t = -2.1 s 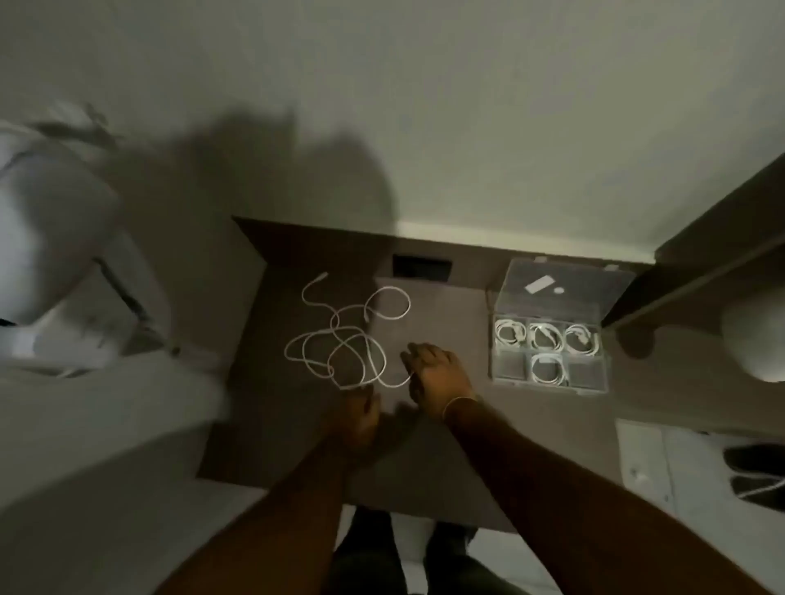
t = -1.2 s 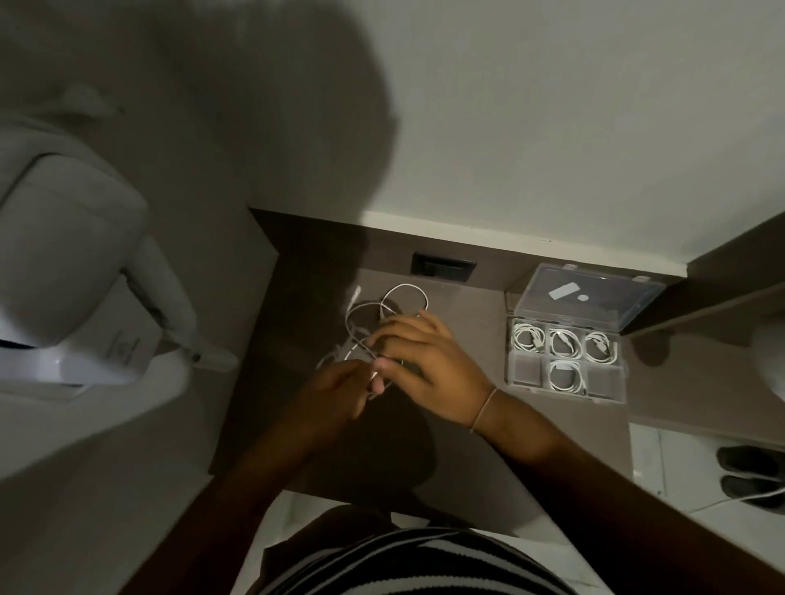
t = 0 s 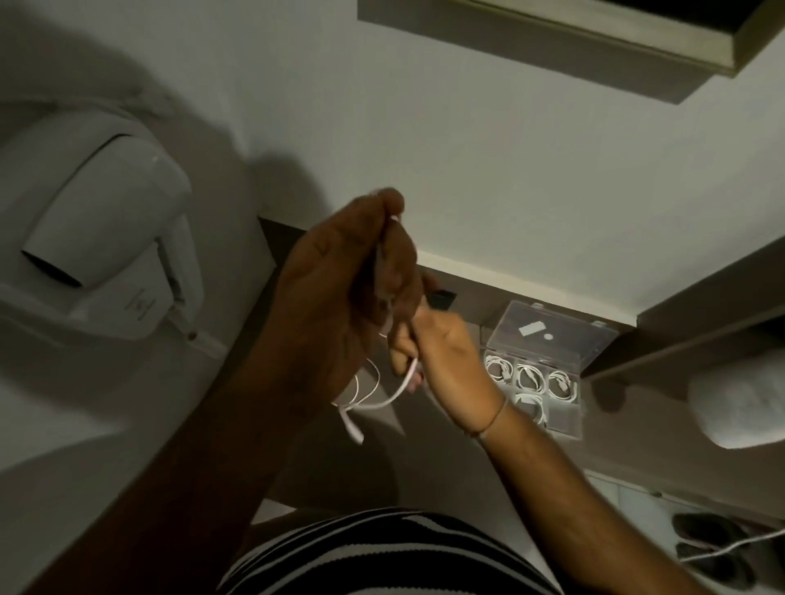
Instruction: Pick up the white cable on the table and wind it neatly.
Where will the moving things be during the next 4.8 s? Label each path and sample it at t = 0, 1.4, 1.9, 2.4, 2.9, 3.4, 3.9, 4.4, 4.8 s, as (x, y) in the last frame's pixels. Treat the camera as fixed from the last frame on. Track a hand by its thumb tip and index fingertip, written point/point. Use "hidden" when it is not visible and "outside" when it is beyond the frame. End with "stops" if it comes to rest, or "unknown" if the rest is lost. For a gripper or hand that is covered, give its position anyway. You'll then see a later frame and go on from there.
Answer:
white cable: (392, 337) (376, 301) (324, 270) (434, 342) (434, 309) (417, 283) (461, 335) (440, 355) (460, 380)
left hand: (380, 215)/(417, 224) (383, 289)/(400, 303) (310, 217)/(345, 263) (409, 308)/(438, 380) (416, 284)/(461, 299) (414, 277)/(453, 299) (457, 336)/(457, 377) (456, 293)/(431, 362) (459, 329)/(466, 359)
right hand: (403, 302)/(407, 363) (463, 450)/(463, 485) (367, 360)/(372, 402) (450, 283)/(451, 290) (456, 315)/(429, 364) (429, 365)/(430, 360) (408, 422)/(462, 282) (463, 352)/(463, 323) (475, 384)/(482, 359)

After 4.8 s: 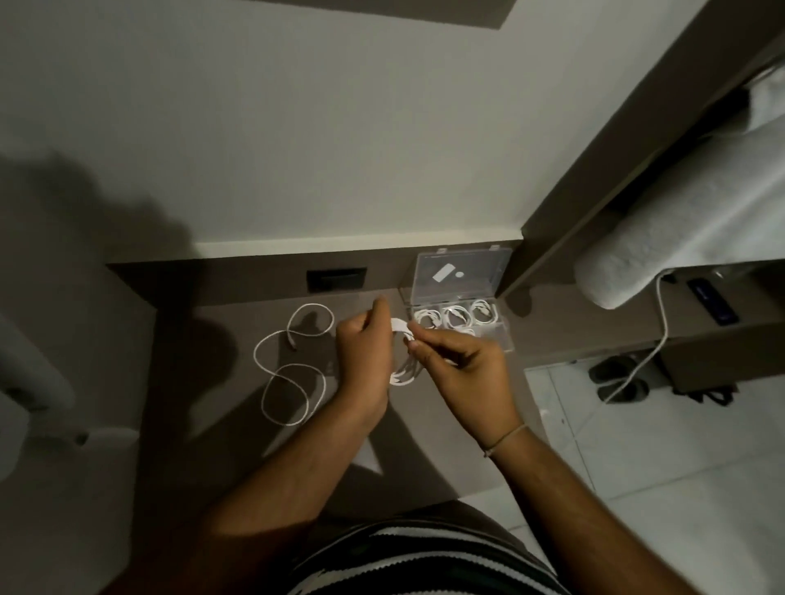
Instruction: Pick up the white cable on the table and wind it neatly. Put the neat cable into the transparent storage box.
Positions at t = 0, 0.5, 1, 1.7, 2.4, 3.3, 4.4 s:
white cable: (402, 351) (445, 340) (439, 346) (434, 351) (436, 345) stops
left hand: (382, 303)/(400, 329) (429, 304)/(448, 325) (427, 331)/(428, 328) (436, 341)/(430, 335) (430, 353)/(431, 347) (433, 357)/(431, 357) (434, 352)/(429, 350)
right hand: (418, 348)/(414, 323) (458, 335)/(456, 328) (443, 338)/(441, 335) (444, 333)/(443, 331) (441, 357)/(439, 354) (440, 358)/(443, 359) (454, 363)/(447, 357)

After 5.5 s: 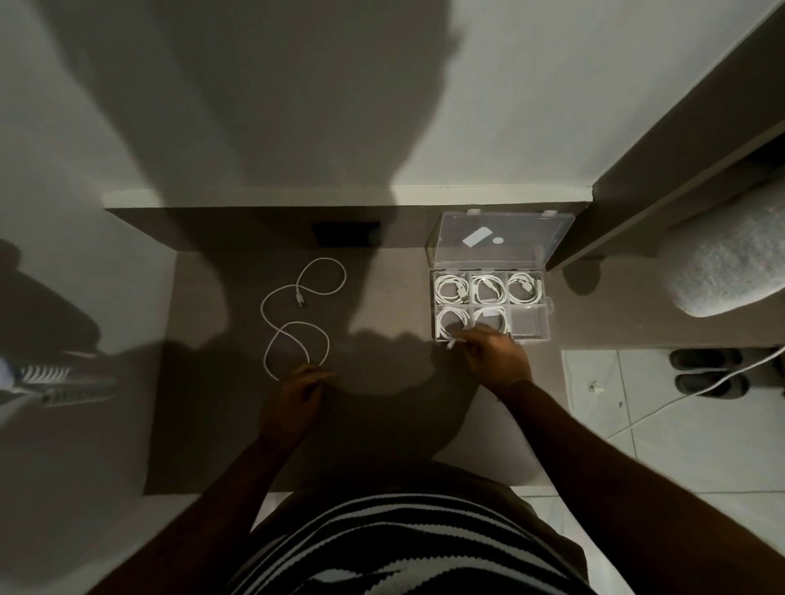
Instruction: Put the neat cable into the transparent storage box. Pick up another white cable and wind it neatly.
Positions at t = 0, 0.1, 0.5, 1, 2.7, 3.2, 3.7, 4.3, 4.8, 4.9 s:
white cable: (298, 319) (298, 319) (298, 319) (298, 319) (262, 380) (362, 481) (223, 299) (188, 217) (264, 214) (220, 198)
left hand: (318, 387)/(334, 374) (324, 388)/(341, 375) (424, 352)/(431, 313) (434, 339)/(439, 326) unknown
right hand: (461, 344)/(455, 334) (458, 340)/(455, 331) (446, 328)/(456, 329) (448, 323)/(449, 322) (251, 331)/(267, 395) (237, 388)/(278, 440) (191, 393)/(230, 465) (242, 376)/(263, 464) (264, 272)/(254, 327) (241, 352)/(247, 429)

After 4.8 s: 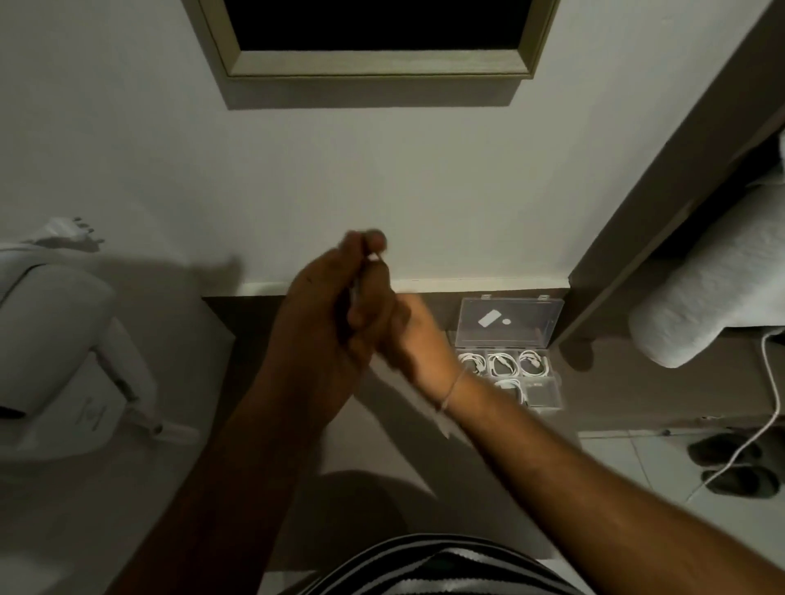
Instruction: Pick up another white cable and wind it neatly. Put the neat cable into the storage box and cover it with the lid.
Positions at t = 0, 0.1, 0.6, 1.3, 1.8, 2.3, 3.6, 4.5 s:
white cable: (361, 280) (334, 270) (381, 298) (394, 319) (470, 381) (569, 377) (549, 385) (547, 386)
left hand: (357, 242)/(394, 256) (323, 226)/(360, 229) (372, 261)/(340, 324) (379, 289)/(355, 332) (461, 342)/(474, 369) (549, 371)/(549, 372) (551, 390)/(546, 390) (545, 393)/(535, 392)
right hand: (365, 311)/(364, 340) (354, 357)/(361, 405) (385, 249)/(399, 287) (425, 335)/(416, 317) (493, 388)/(495, 381) (590, 377)/(585, 370) (552, 393)/(546, 391) (550, 405)/(548, 394)

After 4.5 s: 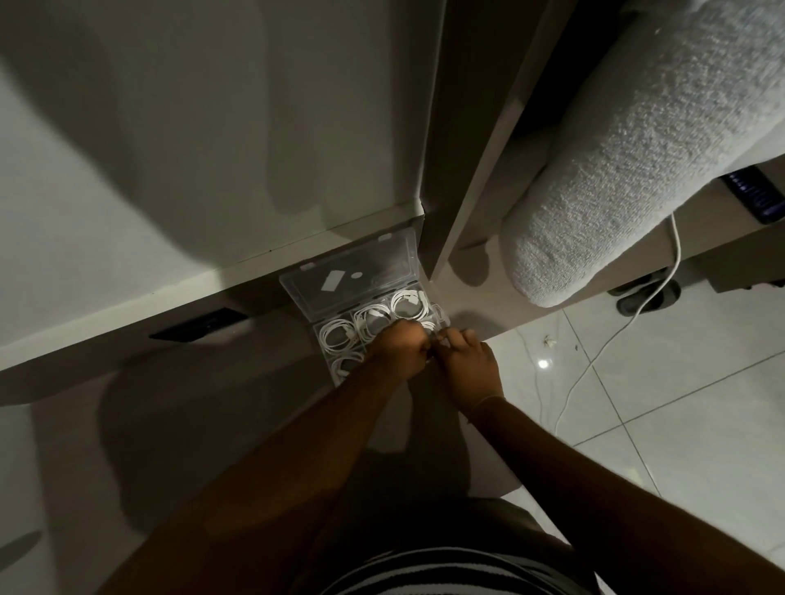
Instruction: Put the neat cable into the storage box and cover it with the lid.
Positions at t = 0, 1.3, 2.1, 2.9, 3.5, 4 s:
transparent storage box with hinged lid: (365, 309) (374, 311) (382, 334) stops
left hand: (427, 349)/(418, 348) (332, 303)/(319, 267) (374, 386)/(369, 377) (375, 389)/(376, 363) (366, 393)/(372, 372) (368, 389)/(373, 366)
right hand: (436, 360)/(434, 343) (432, 354)/(442, 356) (452, 354)/(447, 344) (454, 359)/(448, 348) (443, 348)/(445, 342) (424, 371)/(426, 344)

